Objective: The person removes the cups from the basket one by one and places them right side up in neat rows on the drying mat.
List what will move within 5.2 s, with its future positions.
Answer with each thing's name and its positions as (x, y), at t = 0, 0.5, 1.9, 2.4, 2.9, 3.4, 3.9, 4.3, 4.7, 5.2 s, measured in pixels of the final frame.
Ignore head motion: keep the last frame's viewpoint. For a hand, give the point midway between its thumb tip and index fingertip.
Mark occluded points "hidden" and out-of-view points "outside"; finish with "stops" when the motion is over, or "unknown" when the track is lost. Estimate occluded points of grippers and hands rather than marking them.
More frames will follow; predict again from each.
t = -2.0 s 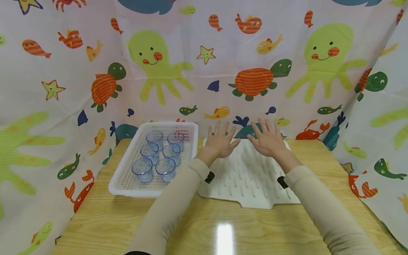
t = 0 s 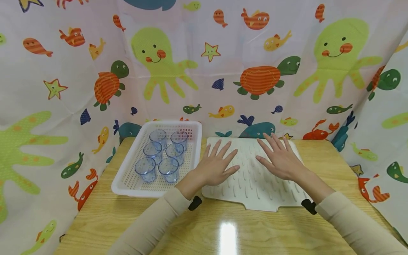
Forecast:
left hand: (239, 158) (235, 164) (202, 168) (188, 169) (176, 165) stops
right hand: (258, 148) (259, 155) (284, 167) (290, 172) (293, 177) (295, 179) (296, 182) (296, 184) (297, 187) (297, 188)

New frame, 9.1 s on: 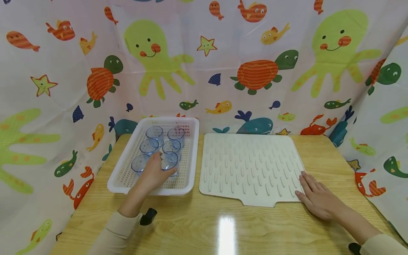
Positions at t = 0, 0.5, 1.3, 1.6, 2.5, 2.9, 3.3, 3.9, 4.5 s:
clear blue plastic cup: (169, 164) (168, 162) (169, 158) (170, 156) (175, 151) (179, 150) (183, 148) (191, 144) (204, 141)
left hand: (170, 159) (170, 157) (170, 154) (172, 152) (179, 148) (182, 146) (186, 144) (193, 139) (206, 138)

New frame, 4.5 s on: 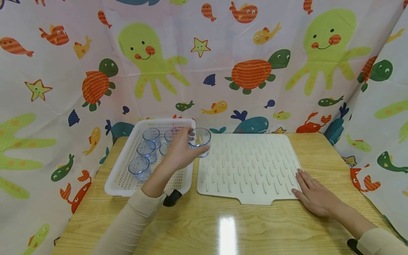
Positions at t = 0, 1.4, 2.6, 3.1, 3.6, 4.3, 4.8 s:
clear blue plastic cup: (200, 142) (223, 142) (244, 139) (252, 137) (254, 133) (254, 137) (256, 138)
left hand: (202, 138) (226, 139) (246, 135) (254, 132) (255, 129) (255, 132) (257, 133)

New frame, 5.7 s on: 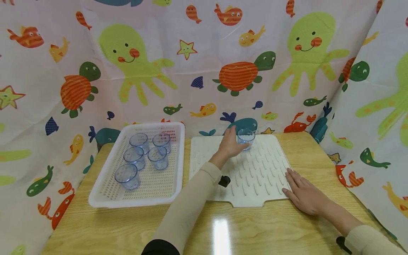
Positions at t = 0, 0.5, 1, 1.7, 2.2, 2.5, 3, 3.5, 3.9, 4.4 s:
left hand: (243, 134) (240, 137) (236, 146) (220, 148) (207, 150) (194, 151) (176, 152) (156, 155) (143, 158) (138, 162)

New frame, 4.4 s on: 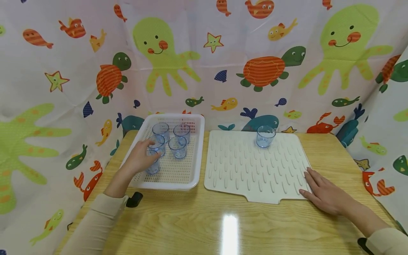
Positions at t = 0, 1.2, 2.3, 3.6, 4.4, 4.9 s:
clear blue plastic cup: (152, 166) (151, 161) (153, 158) (156, 155) (160, 150) (163, 148)
left hand: (160, 149) (155, 156) (158, 154) (160, 151) (163, 147) (167, 145)

